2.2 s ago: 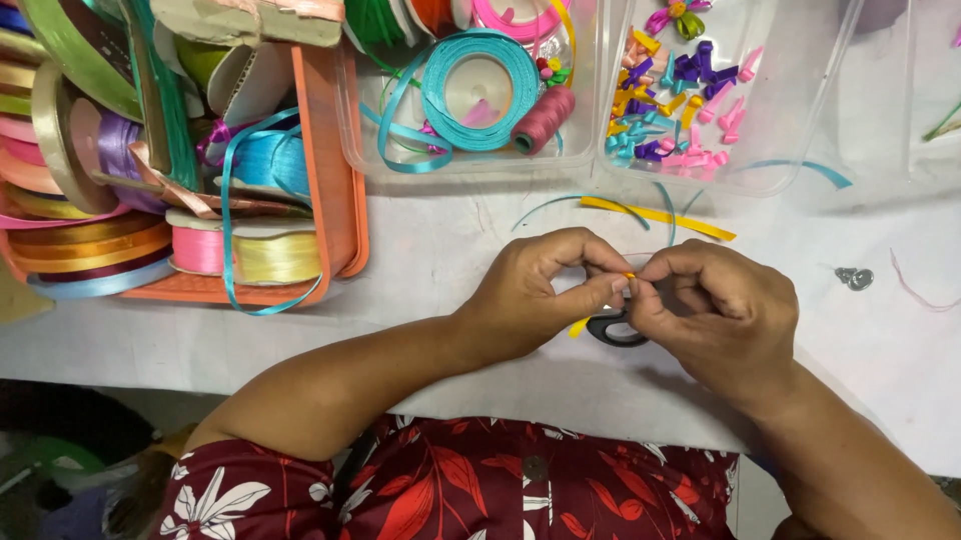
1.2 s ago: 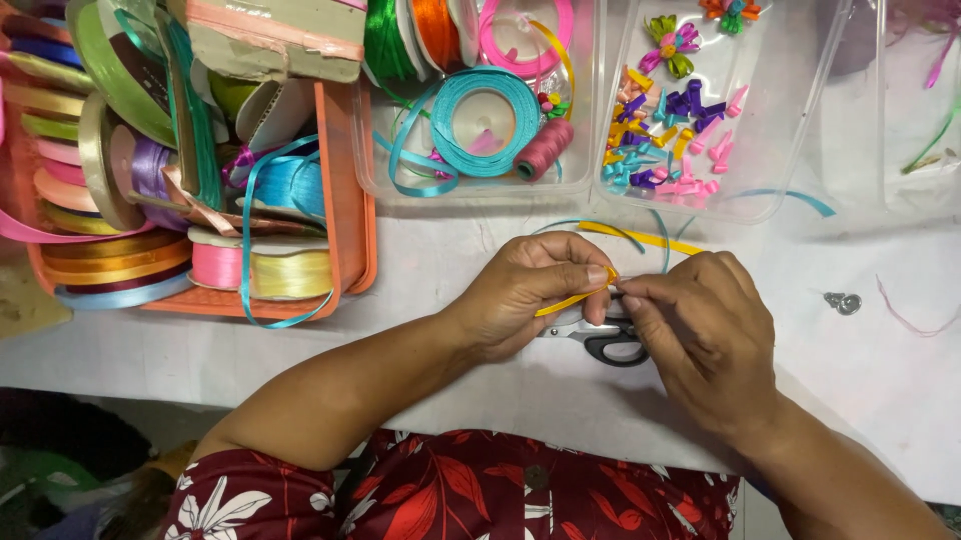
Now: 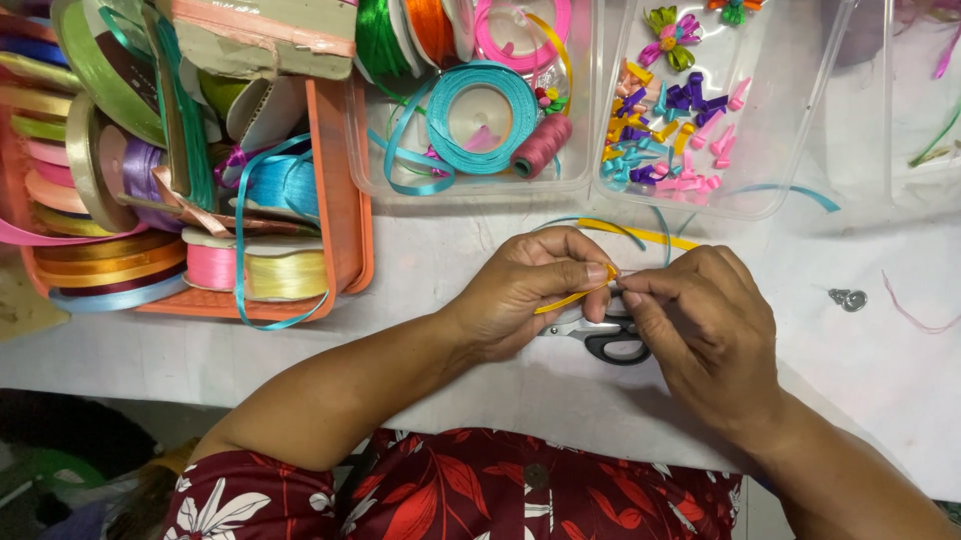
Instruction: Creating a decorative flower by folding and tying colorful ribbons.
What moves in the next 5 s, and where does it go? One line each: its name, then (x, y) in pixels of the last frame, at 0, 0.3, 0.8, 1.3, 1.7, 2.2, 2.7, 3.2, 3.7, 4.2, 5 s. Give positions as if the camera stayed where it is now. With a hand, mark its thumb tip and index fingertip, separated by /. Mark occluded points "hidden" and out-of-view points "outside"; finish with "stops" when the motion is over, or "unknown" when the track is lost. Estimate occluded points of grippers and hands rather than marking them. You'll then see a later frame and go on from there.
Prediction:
small folded yellow ribbon: (607, 276) (607, 279) (611, 283) (568, 320) (603, 260) (589, 240) (622, 283) (631, 291) stops
needle with pink thread: (619, 282) (618, 286) (637, 291) (658, 296) (676, 301) (776, 323) (636, 289) (643, 280) (650, 270) (649, 268) (642, 268)
left hand: (602, 273)/(604, 274) (602, 277)/(604, 277) (606, 283)/(610, 280) (610, 284)/(610, 284) (598, 265)/(596, 269) (585, 248)/(590, 240) (609, 289)/(613, 285) (615, 299)/(623, 289) (616, 301)/(620, 294) (611, 293)/(620, 291) (622, 302)/(629, 292)
right hand: (631, 290)/(629, 281) (629, 289)/(627, 280) (628, 288)/(627, 291) (620, 292)/(620, 278) (861, 353)/(849, 359) (795, 330)/(812, 316) (642, 296)/(647, 276) (639, 289)/(652, 288) (636, 297)/(647, 299) (638, 302)/(634, 297) (633, 294)/(648, 299)

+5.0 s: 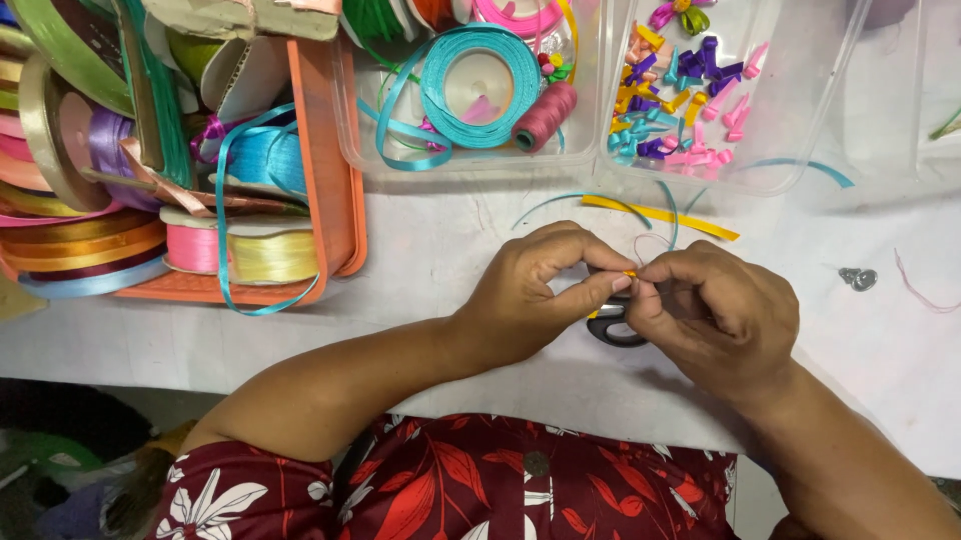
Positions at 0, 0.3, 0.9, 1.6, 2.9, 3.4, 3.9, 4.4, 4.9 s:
small folded yellow ribbon: (629, 274) (610, 279) (609, 260) (614, 262) (621, 262) (609, 255) (622, 273) (632, 282) (632, 275)
needle with pink thread: (646, 249) (653, 260) (631, 262) (625, 267) (668, 264) hidden hidden hidden hidden
left hand: (624, 284)/(632, 274) (618, 267)/(620, 273) (607, 255)/(608, 255) (609, 258)/(609, 263) (615, 267)/(612, 270) (600, 257)/(604, 253) (608, 273)/(611, 274) (618, 287)/(623, 283) (619, 285)/(623, 283)
right hand: (636, 276)/(651, 281) (677, 282)/(674, 256) (651, 271)/(647, 259) (639, 275)/(637, 263) (792, 319)/(786, 326) unknown

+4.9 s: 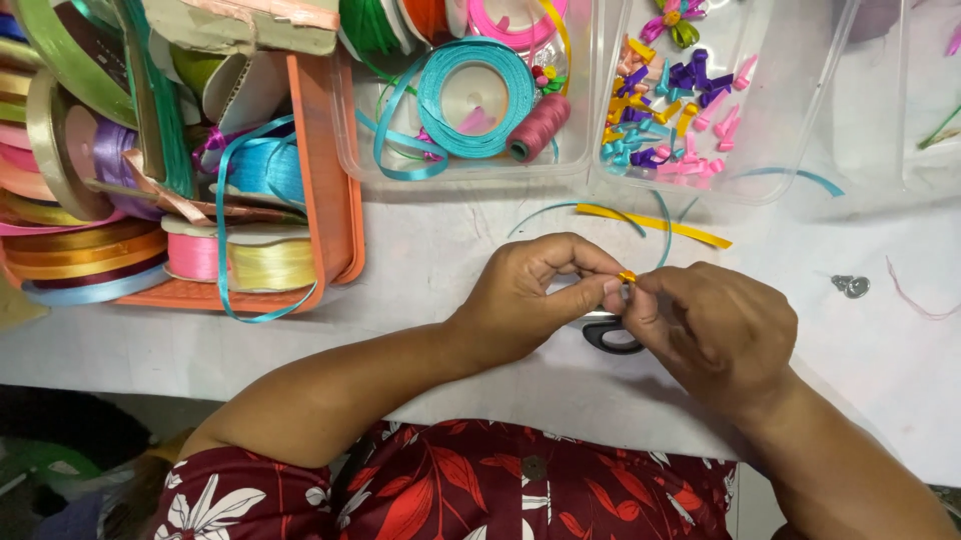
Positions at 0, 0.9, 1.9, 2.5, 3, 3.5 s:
small folded yellow ribbon: (628, 278) (624, 282) (606, 271) stops
needle with pink thread: hidden hidden (636, 274) (619, 275) stops
left hand: (614, 288)/(619, 286) (613, 284)/(620, 288) (602, 263)/(601, 269) stops
right hand: (635, 282)/(648, 291) (627, 289)/(635, 288) (676, 281)/(666, 269) (635, 285)/(634, 272) (632, 283)/(630, 271) (628, 279)/(628, 275)

